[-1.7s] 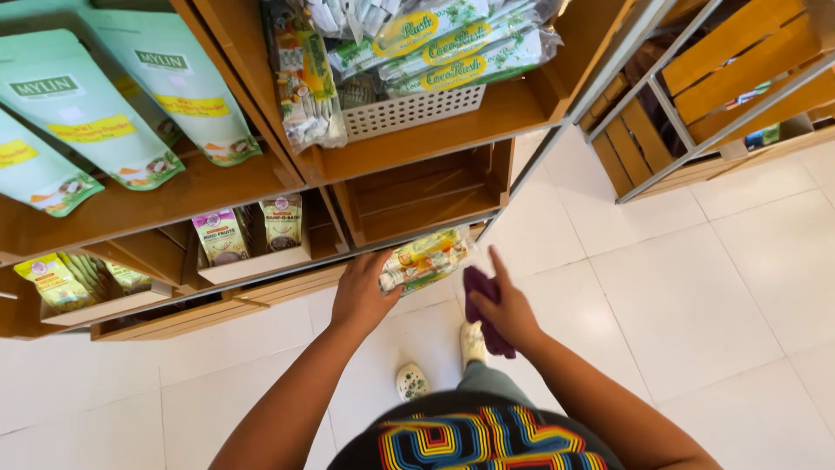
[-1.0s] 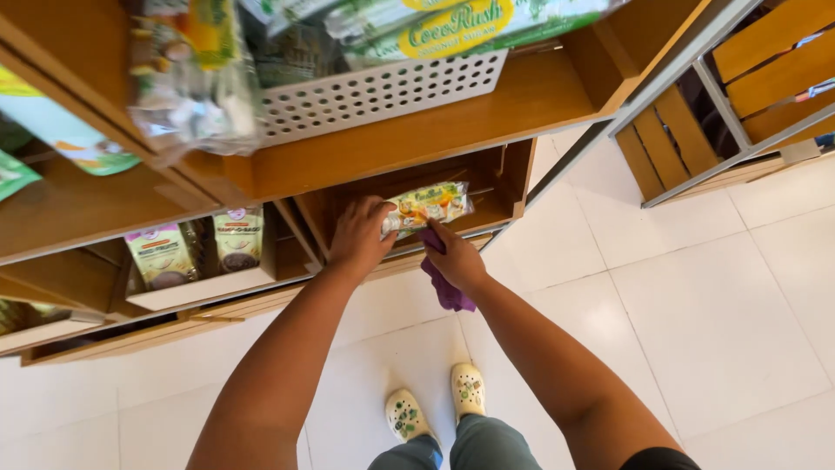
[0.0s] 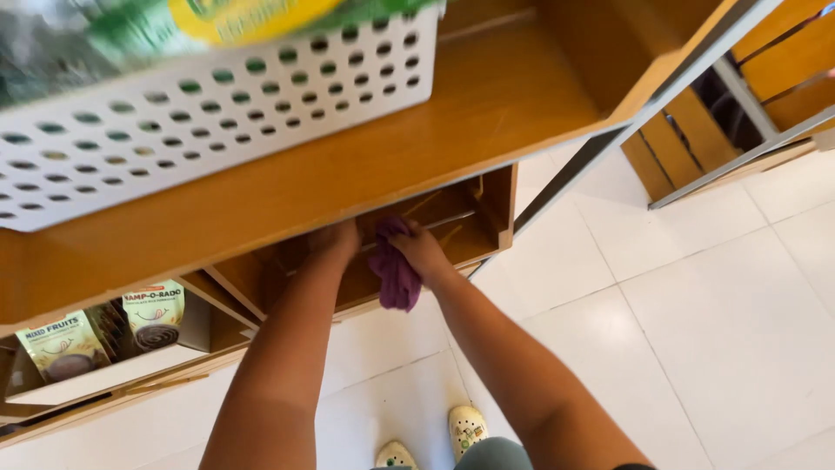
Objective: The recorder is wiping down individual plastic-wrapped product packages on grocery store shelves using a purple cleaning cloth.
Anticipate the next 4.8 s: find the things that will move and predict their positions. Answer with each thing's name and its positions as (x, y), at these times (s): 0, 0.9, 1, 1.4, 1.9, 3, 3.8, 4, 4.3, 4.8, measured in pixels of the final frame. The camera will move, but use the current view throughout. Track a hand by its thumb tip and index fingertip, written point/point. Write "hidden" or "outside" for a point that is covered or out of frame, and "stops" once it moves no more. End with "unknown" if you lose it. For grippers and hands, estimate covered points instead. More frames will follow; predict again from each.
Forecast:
purple cleaning cloth: (394, 266) outside hidden hidden hidden hidden hidden hidden hidden hidden
yellow-green CocoRush sachet pack: hidden outside outside outside (389, 226) (577, 193) (510, 273) (505, 253) (496, 233) (469, 151)
right hand: (391, 238)/(387, 221) outside unknown

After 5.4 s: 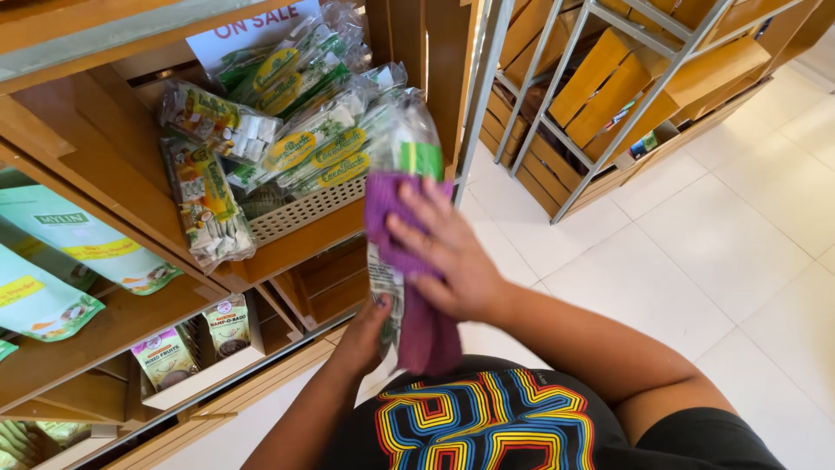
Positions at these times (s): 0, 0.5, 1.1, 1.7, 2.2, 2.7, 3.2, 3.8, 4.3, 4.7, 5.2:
purple cleaning cloth: (415, 268) (424, 303) (449, 315) (455, 326) (454, 320) (439, 315) (407, 298) (395, 287) (391, 288) (386, 291) (395, 273)
yellow-green CocoRush sachet pack: (398, 228) (399, 204) (434, 240) (429, 262) (409, 281) (380, 279) (358, 260) hidden hidden hidden hidden
left hand: (382, 299)/(399, 277) (411, 295)/(382, 247) (412, 307)/(379, 250) (389, 309)/(371, 274) (371, 315)/(358, 287) (348, 311)/(337, 289) (335, 283)/(326, 271) (328, 239)/(309, 230) (330, 226)/(315, 219) (336, 220)/(330, 218) (355, 234)/(359, 234)
right hand: (409, 273)/(393, 219) (418, 278)/(417, 226) (444, 252)/(426, 243) (453, 265)/(432, 261) (456, 269)/(440, 273) (440, 274)/(435, 266) (393, 274)/(391, 267) (379, 266)/(379, 256) (375, 266)/(375, 259) (372, 266)/(371, 260) (382, 233)/(383, 223)

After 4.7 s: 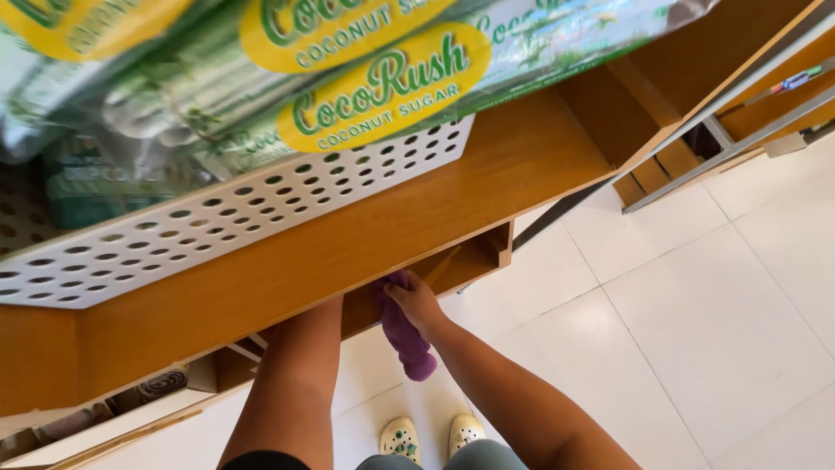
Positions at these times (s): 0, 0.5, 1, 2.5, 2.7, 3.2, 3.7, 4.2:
purple cleaning cloth: (403, 326) (419, 296) (463, 257) hidden (209, 406) hidden hidden hidden
yellow-green CocoRush sachet pack: outside outside outside outside outside outside (495, 406) (663, 417)
left hand: (348, 210)/(339, 199) (371, 227)/(376, 224) (390, 247)/(382, 242) outside outside outside/(18, 314) outside/(453, 429) outside/(637, 434)
right hand: (389, 286)/(387, 273) (410, 235)/(414, 219) (406, 229)/(405, 201) unknown

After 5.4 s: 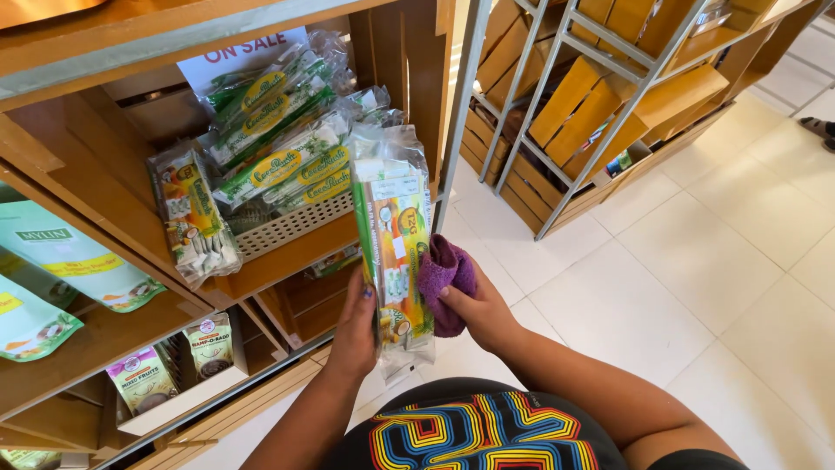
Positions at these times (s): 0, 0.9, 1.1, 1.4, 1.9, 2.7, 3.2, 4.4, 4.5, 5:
purple cleaning cloth: (445, 282) (456, 281) (455, 279) (452, 277) (441, 287) (421, 287) (414, 286) (322, 231) (328, 230) (300, 254)
yellow-green CocoRush sachet pack: (395, 248) (417, 246) (413, 244) (407, 246) (405, 241) (398, 265) (367, 271) (338, 303) (331, 302) (319, 306)
left hand: (370, 289)/(380, 257) (393, 285)/(401, 251) (388, 288)/(396, 248) (387, 286)/(385, 248) (376, 279)/(376, 250) (357, 282)/(372, 262) (329, 296)/(337, 274) (309, 315)/(326, 280) (302, 316)/(321, 281) (285, 322)/(308, 289)
right hand: (444, 290)/(438, 250) (455, 284)/(447, 248) (453, 283)/(445, 247) (451, 281)/(444, 245) (443, 301)/(434, 242) (418, 303)/(404, 269) (410, 276)/(399, 249) (331, 272)/(305, 220) (336, 260)/(316, 208) (330, 282)/(300, 238)

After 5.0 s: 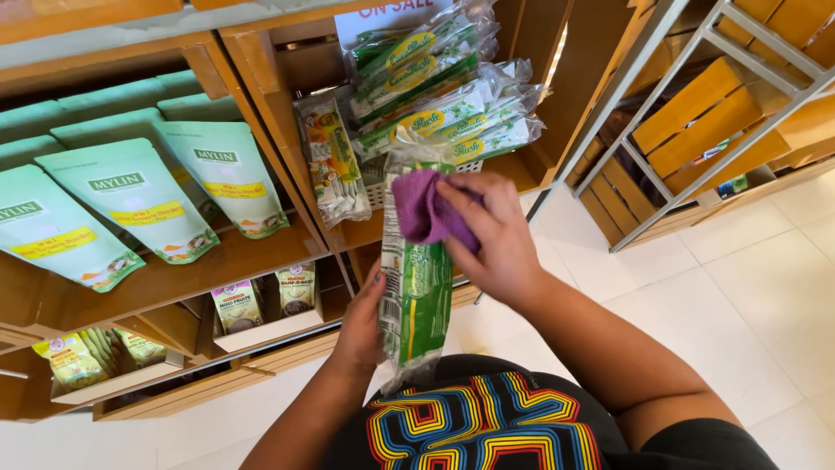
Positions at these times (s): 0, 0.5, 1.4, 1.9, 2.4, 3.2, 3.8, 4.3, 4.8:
purple cleaning cloth: (427, 209) (417, 229) (433, 183) (412, 237) (409, 216) (429, 290) (444, 296) (443, 300) (450, 314)
yellow-green CocoRush sachet pack: (416, 265) (410, 264) (414, 269) (408, 261) (407, 263) (382, 213) (415, 227) (415, 229) (426, 252)
left hand: (381, 273)/(403, 247) (377, 272)/(395, 244) (374, 276)/(399, 251) (366, 269)/(395, 245) (368, 270)/(393, 246) (374, 271)/(360, 223) (379, 280)/(381, 234) (397, 287)/(383, 250) (397, 298)/(385, 263)
right hand: (445, 242)/(436, 193) (436, 257)/(424, 209) (444, 221)/(440, 167) (430, 269)/(410, 219) (436, 244)/(404, 218) (414, 285)/(406, 238) (436, 249)/(418, 242) (439, 252)/(421, 245) (441, 276)/(425, 267)

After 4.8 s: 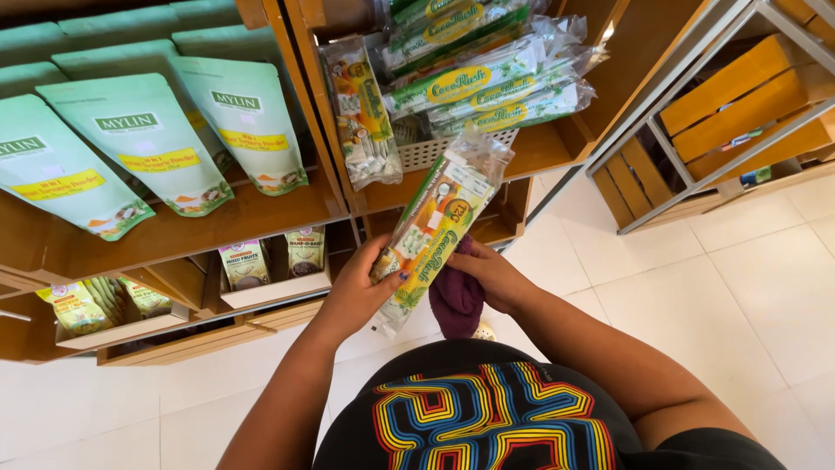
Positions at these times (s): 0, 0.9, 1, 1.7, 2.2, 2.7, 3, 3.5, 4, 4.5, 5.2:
purple cleaning cloth: (457, 295) (483, 330) (484, 335) (466, 296) (469, 231) (470, 227) (471, 224) (456, 249) (466, 227) (496, 139) (488, 100)
yellow-green CocoRush sachet pack: (438, 228) (448, 257) (445, 254) (425, 223) (433, 195) (436, 194) (439, 193) stops
left hand: (404, 276)/(394, 237) (432, 292)/(425, 278) (432, 288)/(425, 277) (431, 257)/(424, 256) (418, 238)/(397, 219) (428, 236)/(421, 220) (438, 242)/(432, 222) (451, 252)/(444, 228) (459, 239)/(450, 199) (456, 222)/(451, 176) (470, 207)/(465, 169)
right hand: (451, 255)/(434, 244) (483, 295)/(473, 294) (480, 298)/(471, 298) (462, 262)/(461, 262) (463, 203)/(460, 200) (450, 205)/(450, 194) (444, 216)/(449, 210) (448, 229)/(448, 217) (457, 215)/(454, 207) (480, 137)/(521, 62) (477, 76)/(508, 45)

